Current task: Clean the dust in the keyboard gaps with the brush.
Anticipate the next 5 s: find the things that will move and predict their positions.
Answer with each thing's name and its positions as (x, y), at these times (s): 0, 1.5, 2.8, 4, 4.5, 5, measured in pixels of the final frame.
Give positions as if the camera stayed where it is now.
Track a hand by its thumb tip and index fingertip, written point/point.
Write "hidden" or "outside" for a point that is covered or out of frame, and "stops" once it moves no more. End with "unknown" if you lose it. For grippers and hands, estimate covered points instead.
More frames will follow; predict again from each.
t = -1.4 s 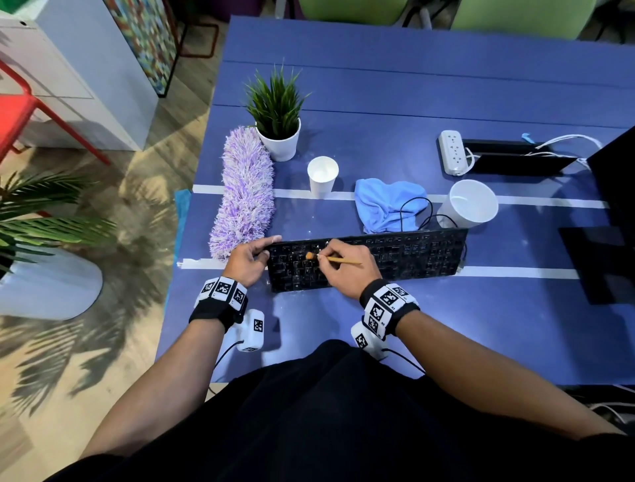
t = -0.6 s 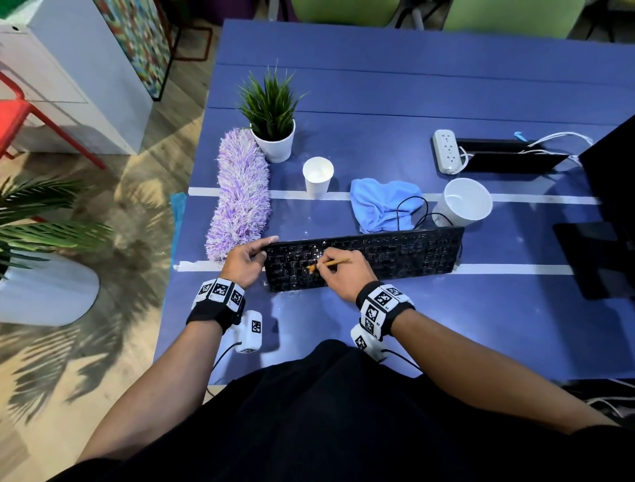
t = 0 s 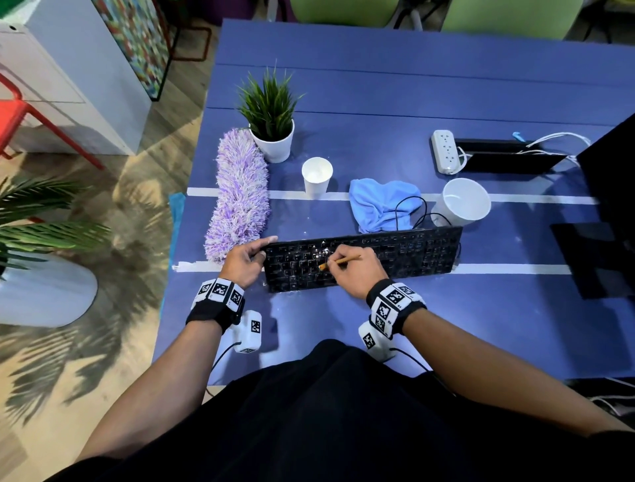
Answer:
small wooden-handled brush: (339, 261) (320, 272) (319, 277) (349, 278) (337, 266) (336, 260)
right hand: (332, 262)/(333, 266) (313, 273)/(315, 276) (314, 279)/(315, 280) (347, 275)/(347, 279) (330, 267)/(332, 269) (327, 259)/(330, 263)

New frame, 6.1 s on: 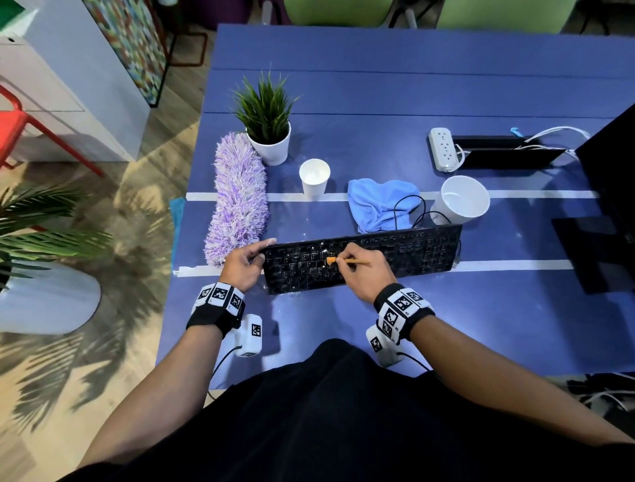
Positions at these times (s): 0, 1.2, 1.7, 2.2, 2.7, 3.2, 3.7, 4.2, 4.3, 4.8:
small wooden-handled brush: (347, 260) (335, 271) (366, 258) (358, 260) (351, 272) (347, 275) (353, 255) (337, 257) (341, 251) (338, 260)
right hand: (339, 260)/(342, 263) (327, 272)/(328, 275) (355, 255)/(360, 261) (346, 258)/(351, 264) (344, 270)/(346, 274) (338, 273)/(341, 278) (342, 250)/(344, 255) (328, 254)/(330, 259) (330, 249)/(333, 254) (329, 259)/(331, 264)

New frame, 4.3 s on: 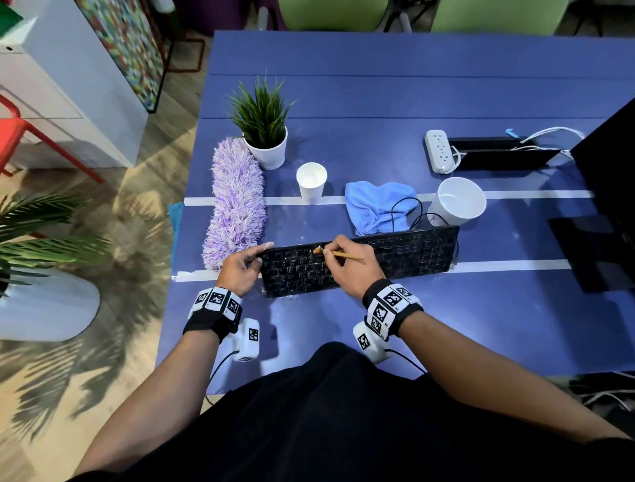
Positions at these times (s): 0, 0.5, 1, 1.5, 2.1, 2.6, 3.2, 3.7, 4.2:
small wooden-handled brush: (338, 253) (335, 263) (339, 261) (330, 256) (344, 254) (347, 256) (334, 265) (317, 272) (317, 263)
right hand: (328, 252)/(330, 257) (326, 262)/(328, 267) (329, 260)/(331, 263) (318, 254)/(322, 257) (335, 251)/(339, 255) (338, 252)/(340, 256) (325, 263)/(328, 267) (306, 270)/(308, 271) (309, 262)/(311, 264)

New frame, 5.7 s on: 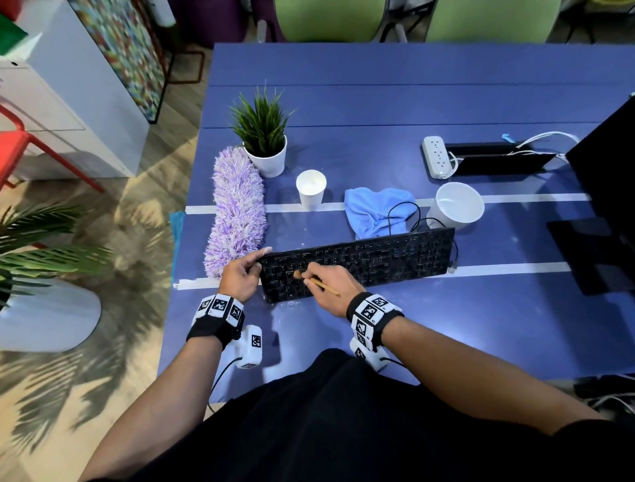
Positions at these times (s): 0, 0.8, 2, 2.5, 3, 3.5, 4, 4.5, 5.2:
small wooden-handled brush: (316, 282) (298, 293) (349, 284) (402, 278) (406, 274) (431, 259) (441, 258) (461, 248) (454, 262)
right hand: (307, 282)/(307, 281) (295, 293)/(291, 294) (343, 284)/(342, 285) (394, 271)/(393, 274) (404, 270)/(401, 273) (423, 253)/(423, 255) (430, 251)/(429, 254) (452, 237)/(450, 241) (445, 253)/(445, 254)

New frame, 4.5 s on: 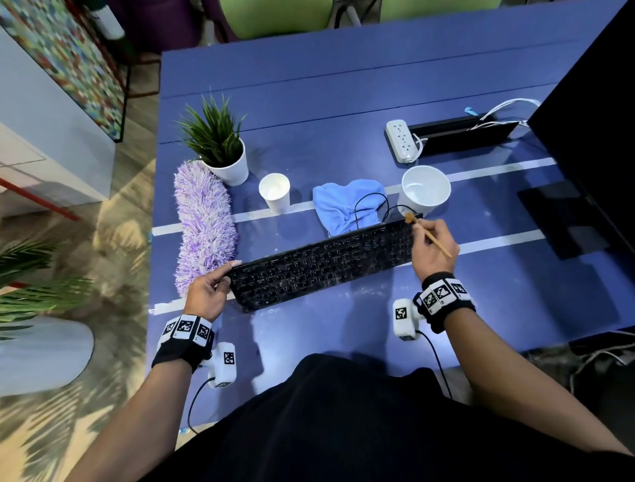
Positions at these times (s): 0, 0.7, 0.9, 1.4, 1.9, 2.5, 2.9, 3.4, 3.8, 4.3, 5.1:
small wooden-handled brush: (428, 235) (424, 248) (423, 253) (392, 272) (384, 275) (383, 269) (387, 271) (399, 270) (387, 271) (387, 263) (372, 265)
right hand: (417, 225)/(417, 228) (414, 241)/(414, 242) (411, 246)/(412, 247) (381, 269)/(380, 271) (381, 273)/(379, 276) (373, 265)/(372, 266) (384, 269)/(383, 271) (398, 267)/(396, 269) (384, 269)/(382, 272) (376, 260)/(377, 263) (366, 264)/(365, 266)

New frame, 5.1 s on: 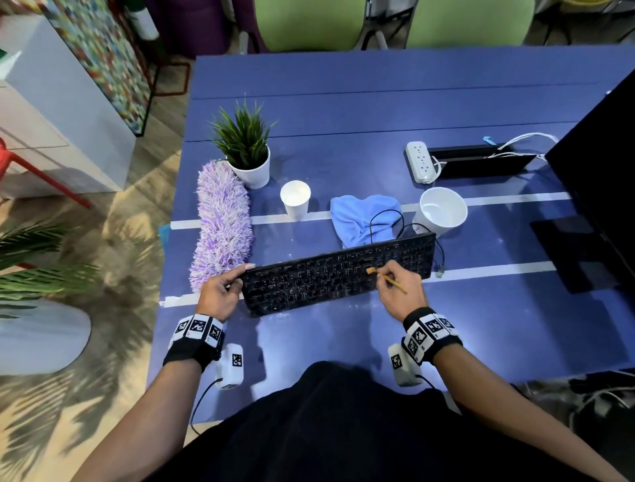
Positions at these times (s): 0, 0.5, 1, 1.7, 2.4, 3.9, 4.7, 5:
small wooden-handled brush: (387, 279) (386, 289) (366, 293) (359, 296) (344, 288) (277, 317) (267, 324) (294, 305)
right hand: (380, 277)/(379, 279) (380, 288)/(380, 287) (361, 294)/(359, 295) (349, 295)/(350, 298) (331, 288)/(332, 289) (270, 318)/(268, 318) (257, 324)/(255, 322) (286, 302)/(286, 301)

